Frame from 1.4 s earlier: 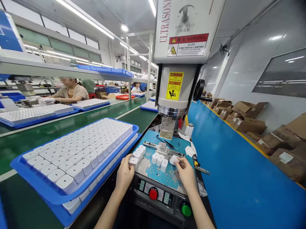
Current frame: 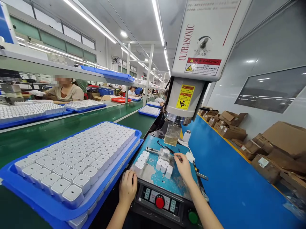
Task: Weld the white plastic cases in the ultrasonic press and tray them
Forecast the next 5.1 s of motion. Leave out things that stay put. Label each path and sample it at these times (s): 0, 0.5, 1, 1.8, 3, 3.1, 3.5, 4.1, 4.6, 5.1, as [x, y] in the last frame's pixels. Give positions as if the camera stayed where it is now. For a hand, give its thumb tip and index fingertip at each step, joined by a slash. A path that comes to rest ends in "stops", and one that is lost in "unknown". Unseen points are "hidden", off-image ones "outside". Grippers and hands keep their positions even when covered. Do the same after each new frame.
white plastic case: [165, 153] [165, 153] [166, 152] [167, 151] [153, 158] stops
white plastic case: [169, 172] [169, 172] [177, 166] [179, 167] [180, 164] [178, 159] [166, 152] [166, 153] [166, 153] hidden
left hand: [134, 175]/[136, 175] [134, 173]/[136, 174] [164, 172]/[164, 164] [171, 153]/[166, 149] [155, 160]/[153, 156] [148, 167]/[149, 166] [138, 178]/[141, 179] [138, 177]/[139, 181] [139, 173]/[138, 181] [146, 171]/[146, 177]
right hand: [176, 157]/[175, 156] [174, 179]/[173, 172] [177, 169]/[180, 163] [182, 170]/[179, 165] [183, 165]/[179, 162] [181, 160]/[178, 157] [170, 152]/[166, 151] [175, 156]/[174, 156] [175, 191]/[171, 186] [174, 170]/[171, 167]

